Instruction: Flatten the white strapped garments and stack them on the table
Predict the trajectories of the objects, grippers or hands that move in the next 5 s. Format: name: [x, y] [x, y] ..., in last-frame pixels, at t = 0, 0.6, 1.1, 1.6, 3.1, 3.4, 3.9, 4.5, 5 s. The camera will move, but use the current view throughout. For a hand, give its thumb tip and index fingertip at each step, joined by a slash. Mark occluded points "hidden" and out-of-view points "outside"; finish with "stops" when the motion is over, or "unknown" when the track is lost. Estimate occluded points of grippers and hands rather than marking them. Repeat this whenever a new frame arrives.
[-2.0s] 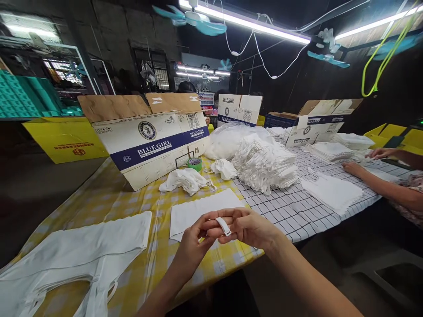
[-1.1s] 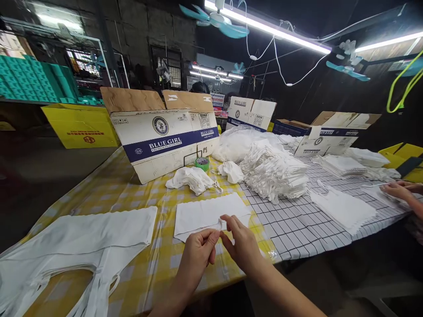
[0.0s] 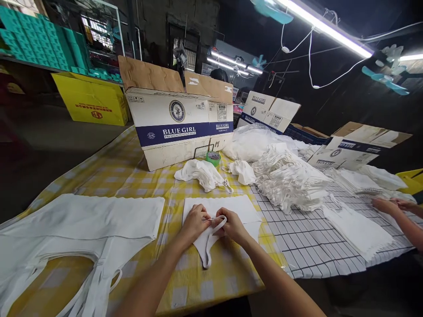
white strapped camisole top: [219, 220] [217, 220] [217, 221] [217, 220] [221, 214] [231, 188] [228, 255] [227, 269] [208, 284]
left hand: [214, 220]/[212, 222] [215, 217]/[211, 223] [212, 219]/[210, 222] [209, 220]/[210, 222] [193, 195]/[191, 196] [201, 171]/[198, 168] [170, 271]/[186, 273] [165, 306]/[188, 289] [140, 282]/[153, 269]
right hand: [218, 221]/[219, 221] [215, 220]/[213, 219] [216, 219]/[213, 219] [216, 220]/[209, 223] [253, 202]/[255, 201] [271, 186]/[269, 185] [277, 261]/[279, 262] [288, 285]/[275, 277] [290, 266]/[282, 267]

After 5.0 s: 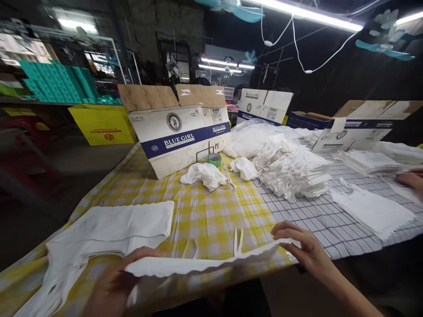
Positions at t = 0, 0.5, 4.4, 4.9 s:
white strapped camisole top: [211, 264] [72, 260] hidden hidden
white strapped camisole top: hidden hidden [252, 209] [216, 209]
right hand: [283, 244]/[276, 246] [161, 218]/[172, 226] [275, 200]/[267, 200] [297, 184]/[288, 184]

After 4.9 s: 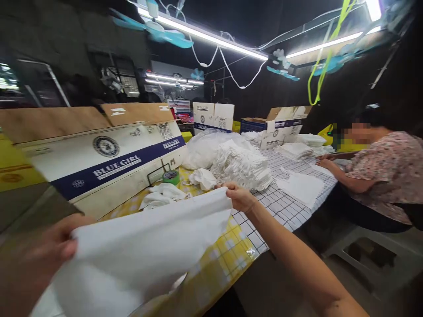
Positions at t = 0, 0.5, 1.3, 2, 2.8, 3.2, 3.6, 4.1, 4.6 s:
white strapped camisole top: [145, 251] [171, 248] [186, 241] [195, 252] [185, 247] [195, 254] [203, 264] [183, 255] [178, 288]
right hand: [229, 194]/[225, 194] [222, 194]/[221, 194] [212, 209]/[213, 207] [215, 241]/[213, 231] [222, 224]/[222, 223] [217, 220]/[216, 220] unknown

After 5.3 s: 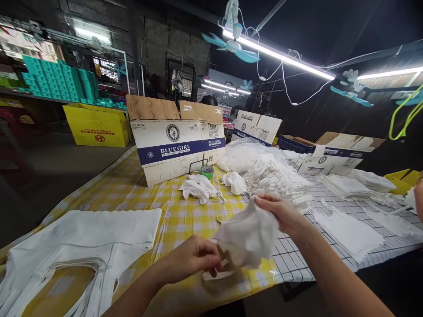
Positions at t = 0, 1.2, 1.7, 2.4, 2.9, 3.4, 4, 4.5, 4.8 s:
white strapped camisole top: [246, 236] [219, 220] [253, 261] [216, 252] [212, 231] [211, 230] [215, 229] stops
left hand: [220, 250]/[223, 260] [168, 187]/[157, 201] [83, 128]/[116, 162] [186, 231]/[178, 232] [183, 214]/[187, 204] [173, 263]/[176, 246] [190, 235]/[190, 219] [186, 237]/[182, 221] [198, 235]/[197, 218]
right hand: [254, 202]/[256, 208] [288, 192]/[284, 196] [413, 176]/[380, 192] [247, 229]/[249, 232] [236, 213]/[234, 204] [240, 235]/[237, 225] [242, 218]/[244, 209] stops

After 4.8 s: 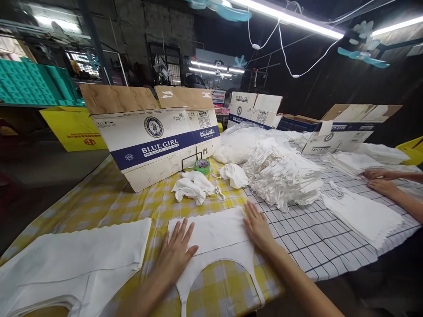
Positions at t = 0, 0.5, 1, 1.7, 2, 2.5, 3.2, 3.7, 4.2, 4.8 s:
left hand: [194, 245]/[192, 225] [193, 255]/[196, 233] [239, 277]/[243, 248] [223, 247]/[227, 243] [220, 249]/[222, 250] [220, 250]/[224, 244] [221, 255]/[221, 253] [222, 256]/[221, 253] [218, 246]/[223, 227] [218, 247]/[221, 225]
right hand: [248, 217]/[247, 204] [259, 227]/[255, 219] outside/[258, 296] outside outside [247, 248]/[239, 237] [239, 244]/[231, 231] [239, 244]/[231, 231] [230, 237]/[226, 238] [230, 240]/[227, 238]

